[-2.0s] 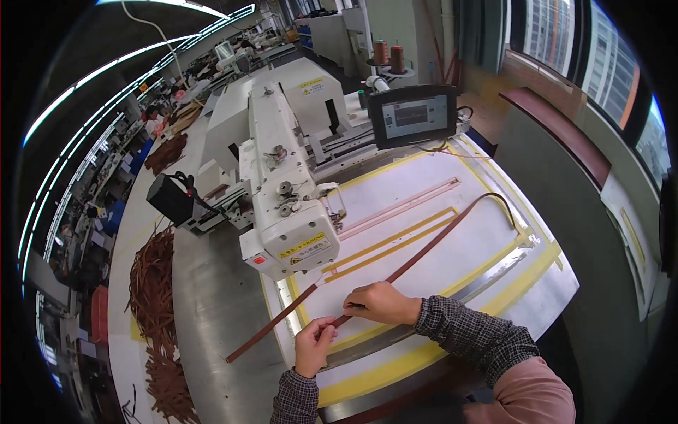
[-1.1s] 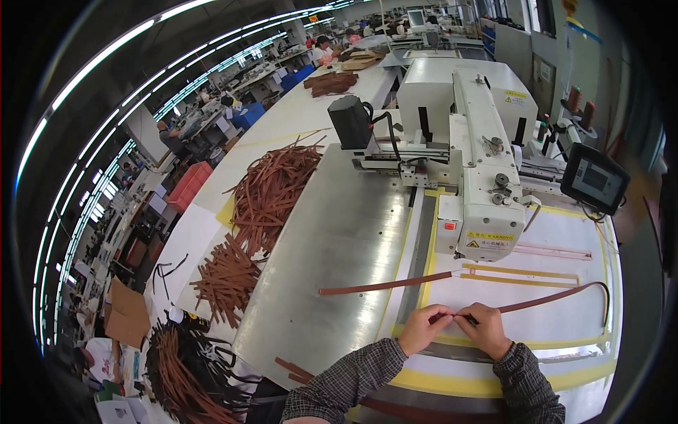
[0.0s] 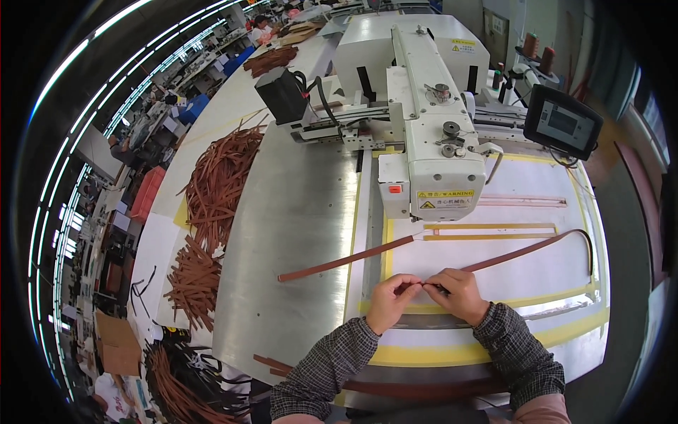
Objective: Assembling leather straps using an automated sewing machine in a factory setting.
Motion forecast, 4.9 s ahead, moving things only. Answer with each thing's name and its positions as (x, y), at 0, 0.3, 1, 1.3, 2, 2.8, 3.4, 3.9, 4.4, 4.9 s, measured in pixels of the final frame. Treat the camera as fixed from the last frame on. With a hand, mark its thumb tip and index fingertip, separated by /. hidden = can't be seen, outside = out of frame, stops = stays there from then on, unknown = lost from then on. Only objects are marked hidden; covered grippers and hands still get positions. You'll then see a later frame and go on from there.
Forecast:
long brown leather strap: (521, 252) (516, 251) (512, 253) (536, 240) (530, 242) (533, 242) (537, 240) (505, 313) (463, 343) (470, 337)
small black thread snips: (441, 289) (438, 290) (438, 292) (459, 238) (453, 231) (458, 229) hidden hidden (474, 230) (471, 226)
left hand: (417, 287)/(419, 281) (415, 287)/(416, 282) (414, 289)/(413, 285) (418, 259)/(420, 250) (427, 247)/(436, 236) (428, 247)/(437, 234) (430, 245)/(438, 233) (428, 243)/(436, 231) (426, 247)/(437, 234) (428, 249)/(437, 235)
right hand: (427, 287)/(430, 283) (424, 288)/(427, 283) (423, 291)/(426, 286) (447, 243)/(453, 245) (442, 231)/(448, 224) (446, 230)/(452, 227) (623, 256)/(626, 252) (587, 254)/(580, 243) (463, 231)/(469, 234) (463, 231)/(472, 233)

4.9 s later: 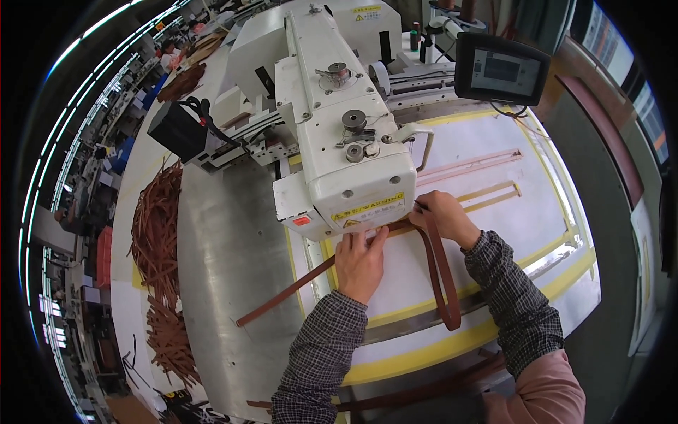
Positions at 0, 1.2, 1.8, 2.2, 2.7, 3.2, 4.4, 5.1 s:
long brown leather strap: (451, 324) (470, 311) (472, 269) (447, 208) (445, 209) (437, 213) (445, 204) (444, 200)
small black thread snips: (420, 208) (426, 210) (487, 193) (519, 190) (506, 207) (455, 226) (401, 241) (406, 228)
left hand: (378, 247)/(384, 229) (376, 245)/(384, 228) (376, 245)/(382, 230) (371, 246)/(379, 230) (370, 245)/(377, 230) (373, 246)/(380, 229) (382, 241)/(377, 225) (388, 233)/(380, 213)
right hand: (412, 216)/(423, 214) (416, 216)/(425, 217) (474, 201)/(481, 196) (509, 192)/(516, 185) (504, 205)/(504, 191) (445, 226)/(461, 202) (397, 241)/(394, 218) (404, 228)/(397, 209)

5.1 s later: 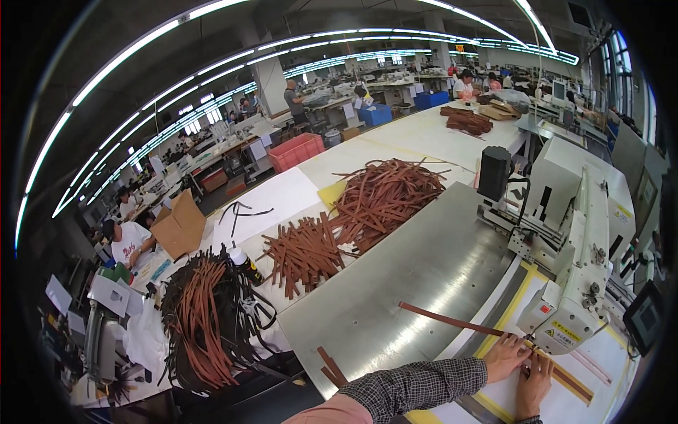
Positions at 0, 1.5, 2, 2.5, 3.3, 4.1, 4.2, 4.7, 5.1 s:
long brown leather strap: (559, 374) (530, 351) (526, 347) (520, 345) (485, 320) (484, 319) (483, 319) (491, 325) (500, 331)
small black thread snips: (527, 371) hidden hidden hidden (517, 372) (508, 371) (507, 372) (523, 371) (532, 367)
left hand: (518, 363)/(527, 347) (513, 351)/(513, 342) (515, 358)/(518, 345) (515, 357)/(517, 345) (507, 355)/(516, 342) (504, 353)/(516, 343) (503, 354)/(515, 343) (503, 352)/(510, 342) (521, 362)/(527, 351)

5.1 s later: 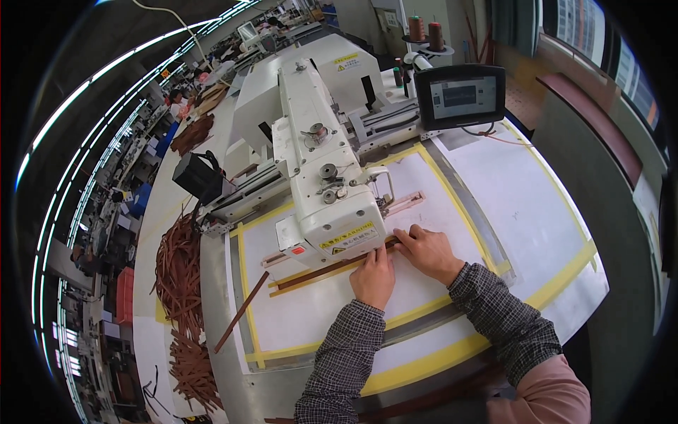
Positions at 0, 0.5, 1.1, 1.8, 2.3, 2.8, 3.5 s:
long brown leather strap: (337, 266) (334, 268) (362, 255) (425, 225) (425, 224) (422, 225) (408, 231)
small black thread snips: (401, 249) (404, 236) (427, 218) (393, 261) stops
left hand: (388, 258)/(381, 246) (383, 252)/(380, 253) (380, 272)/(377, 273) (379, 273)/(379, 267) (380, 273)/(379, 263) (371, 268)/(364, 257) (361, 267)/(354, 256)
right hand: (400, 247)/(399, 234) (401, 239)/(404, 230) (420, 223)/(423, 216) (396, 263)/(387, 245) (395, 263)/(388, 245) (394, 259)/(393, 244) (394, 260)/(393, 242)

